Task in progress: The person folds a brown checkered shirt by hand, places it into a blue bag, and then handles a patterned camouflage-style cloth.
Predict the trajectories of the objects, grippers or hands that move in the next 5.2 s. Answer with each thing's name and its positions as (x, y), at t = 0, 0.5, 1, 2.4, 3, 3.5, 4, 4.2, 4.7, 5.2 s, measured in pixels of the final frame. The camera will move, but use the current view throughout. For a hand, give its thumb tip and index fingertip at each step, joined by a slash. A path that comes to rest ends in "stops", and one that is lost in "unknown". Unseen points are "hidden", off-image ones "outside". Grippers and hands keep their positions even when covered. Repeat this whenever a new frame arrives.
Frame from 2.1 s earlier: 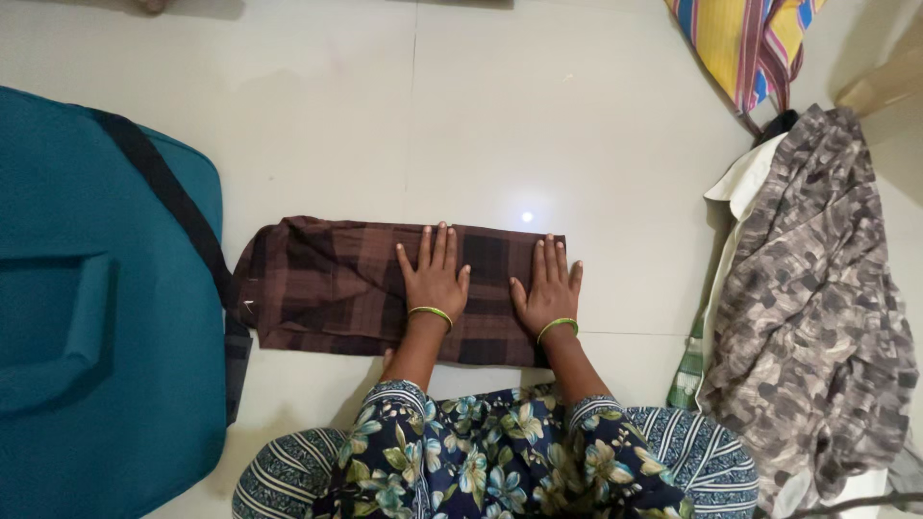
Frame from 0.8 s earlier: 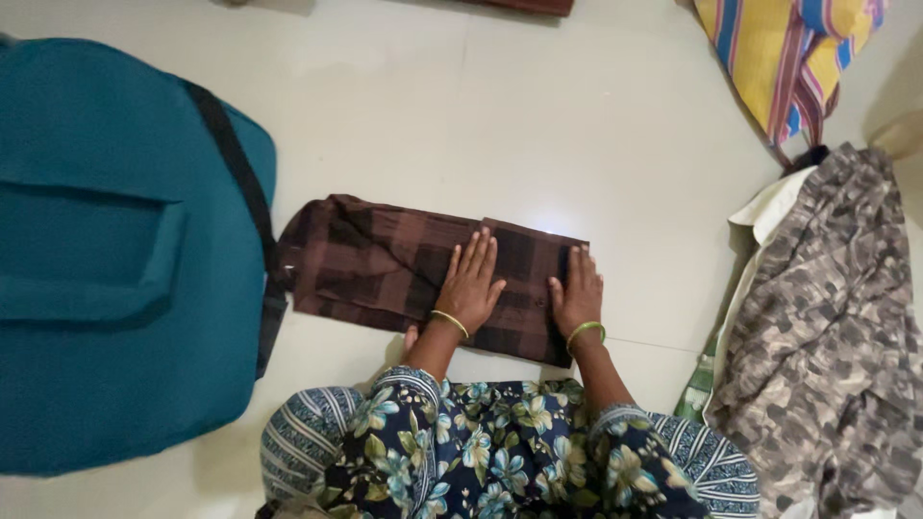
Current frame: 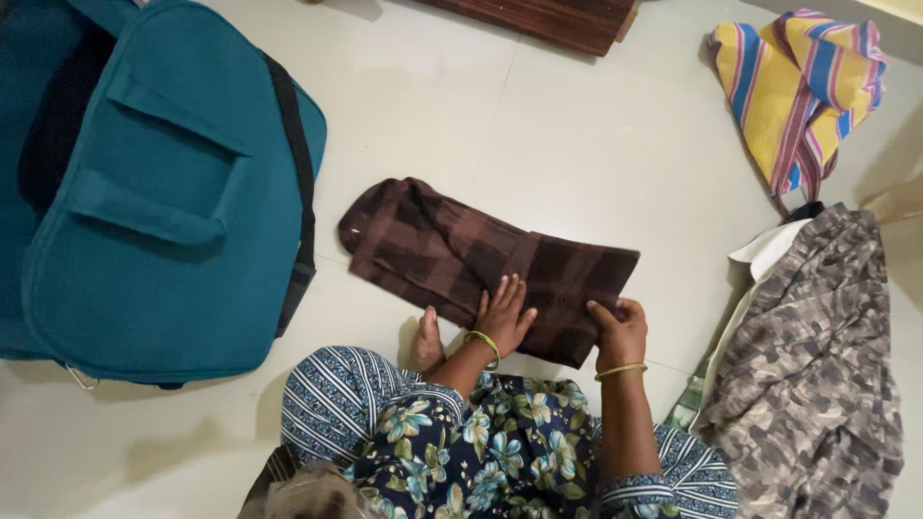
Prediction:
brown checkered shirt: (487, 271) (452, 246) (446, 232) (490, 258) (522, 273) (518, 266) stops
left hand: (534, 312)/(521, 280) (493, 276)/(506, 269) (466, 277)/(477, 277) (451, 281)/(452, 287) (486, 267)/(472, 257) (471, 255)/(453, 247) (524, 267)/(516, 236) (519, 267)/(511, 231) (478, 238)/(454, 215) (509, 243)/(498, 210)
right hand: (591, 305)/(608, 302) (476, 229)/(502, 214) (407, 216)/(415, 190) (512, 287)/(524, 255) (576, 327)/(588, 308) (568, 317)/(581, 308) (532, 261)/(541, 229) (527, 265)/(540, 232) (532, 264)/(553, 234) (532, 245)/(555, 215)

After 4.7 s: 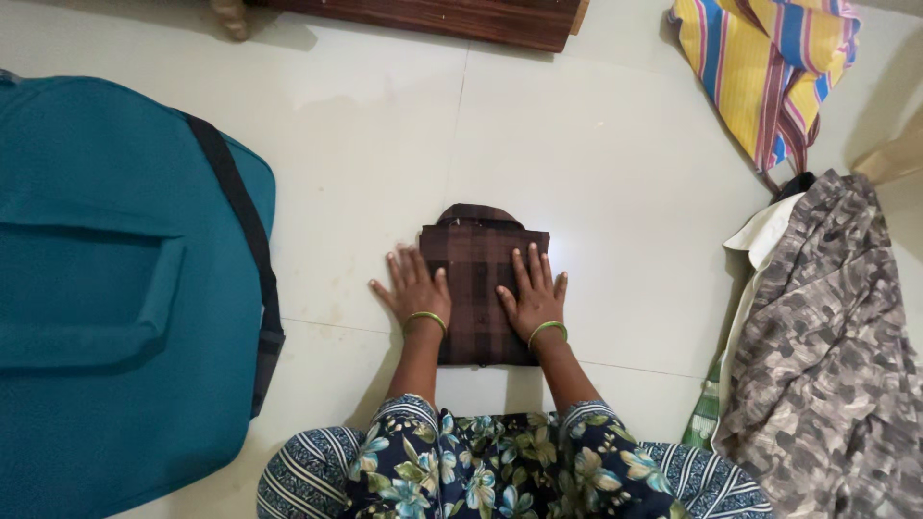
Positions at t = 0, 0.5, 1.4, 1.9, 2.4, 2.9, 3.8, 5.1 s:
brown checkered shirt: (483, 287) (484, 288) (479, 288) (481, 290) (479, 288) (479, 275) (512, 287) (511, 318)
left hand: (440, 269)/(412, 247) (473, 269)/(457, 236) (356, 246)/(332, 233) (333, 325)/(323, 301) (347, 315)/(343, 294) (346, 311)/(346, 291) (353, 306)/(353, 287) (494, 414)/(483, 379)
right hand: (501, 287)/(518, 252) (497, 268)/(517, 232) (433, 378)/(437, 322) (437, 389)/(434, 324) (454, 367)/(425, 328) (461, 345)/(436, 296) (543, 338)/(545, 310) (512, 387)/(524, 347)

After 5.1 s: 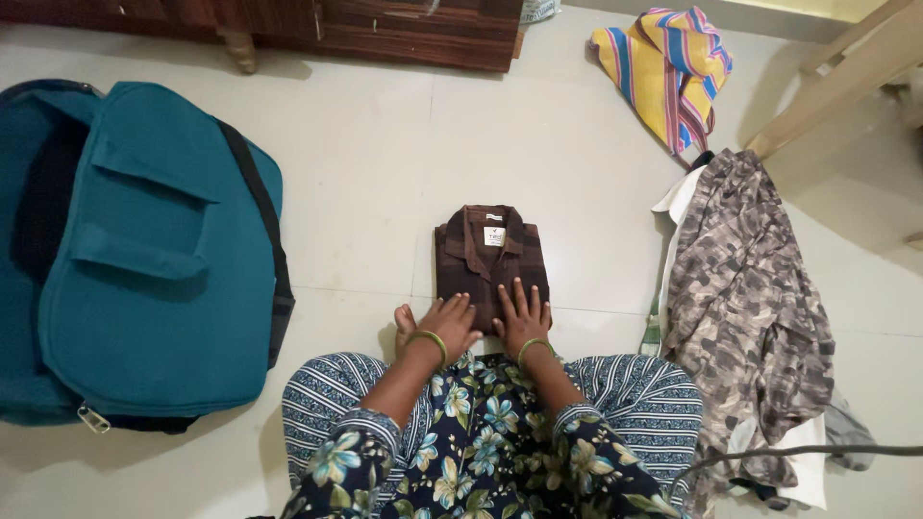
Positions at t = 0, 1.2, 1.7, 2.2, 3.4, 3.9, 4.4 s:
brown checkered shirt: (490, 270) (491, 296) (491, 296) (491, 296) (491, 296) (491, 296) (485, 301)
left hand: (479, 332)/(469, 310) (486, 403)/(468, 388) (487, 462)/(479, 450) (481, 478)/(474, 467) unknown
right hand: (495, 321)/(501, 285) (488, 367)/(496, 331) (478, 394)/(489, 383) (495, 407)/(498, 396) (495, 413)/(494, 402) (489, 363)/(485, 341) (484, 372)/(485, 333)

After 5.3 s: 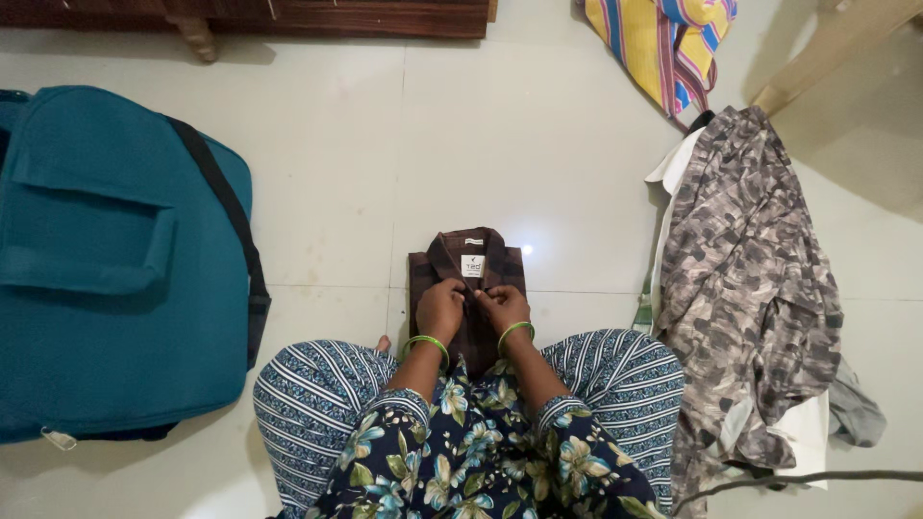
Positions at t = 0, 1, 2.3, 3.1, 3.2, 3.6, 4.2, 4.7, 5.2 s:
left hand: (460, 293)/(461, 287) (470, 288)/(466, 286) (470, 289)/(469, 286) (476, 287)/(472, 287) (481, 291)/(470, 287) (474, 289)/(467, 289) (468, 286)/(461, 284) stops
right hand: (479, 293)/(492, 297) (477, 299)/(483, 298) (476, 301)/(483, 293) (477, 297)/(480, 294) (478, 296)/(480, 293) (476, 298)/(478, 294) (471, 299)/(472, 293) (471, 296)/(474, 294) (472, 295)/(480, 297)

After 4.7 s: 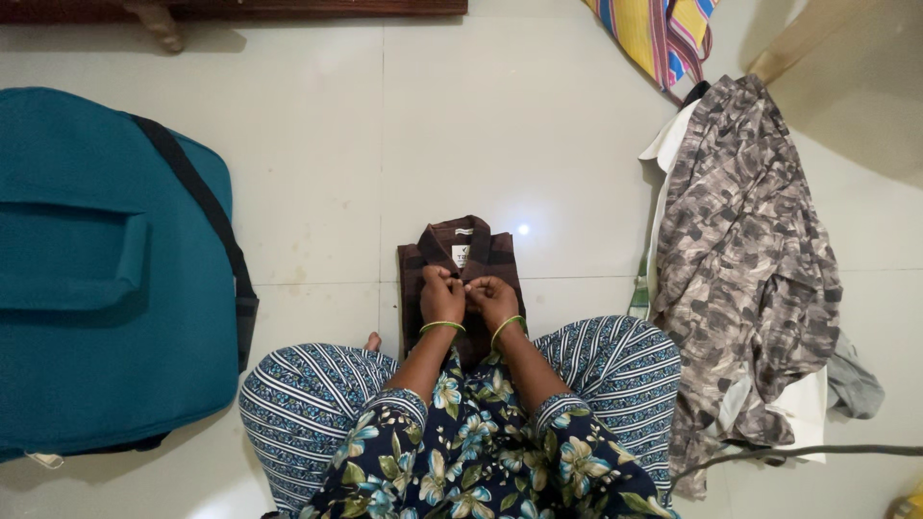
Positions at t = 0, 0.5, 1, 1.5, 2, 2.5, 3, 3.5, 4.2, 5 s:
left hand: (458, 278)/(442, 273) (458, 280)/(448, 270) (456, 276)/(448, 271) (468, 329)/(462, 306) (467, 329)/(455, 319) (430, 231)/(438, 212) (441, 230)/(425, 230) (427, 228)/(431, 227) (443, 235)/(449, 228) (446, 229)/(448, 226)
right hand: (467, 288)/(470, 286) (469, 287)/(477, 289) (470, 299)/(470, 284) (474, 297)/(472, 289) (478, 301)/(467, 292) (482, 236)/(475, 218) (486, 238)/(498, 236) (501, 238)/(488, 221) (506, 239)/(508, 226) (493, 232)/(491, 236)

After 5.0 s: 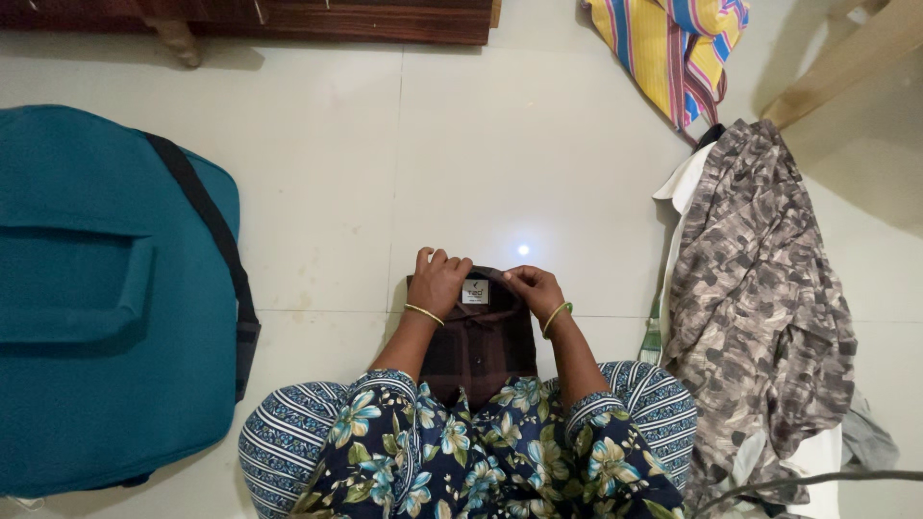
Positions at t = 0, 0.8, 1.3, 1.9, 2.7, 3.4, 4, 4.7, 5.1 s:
left hand: (459, 271)/(462, 268) (468, 277)/(479, 261) (488, 290)/(490, 279) (484, 281)/(489, 275) (450, 270)/(440, 266) (452, 270)/(448, 271) (470, 283)/(474, 261) (448, 264)/(451, 260) (447, 259)/(445, 252)

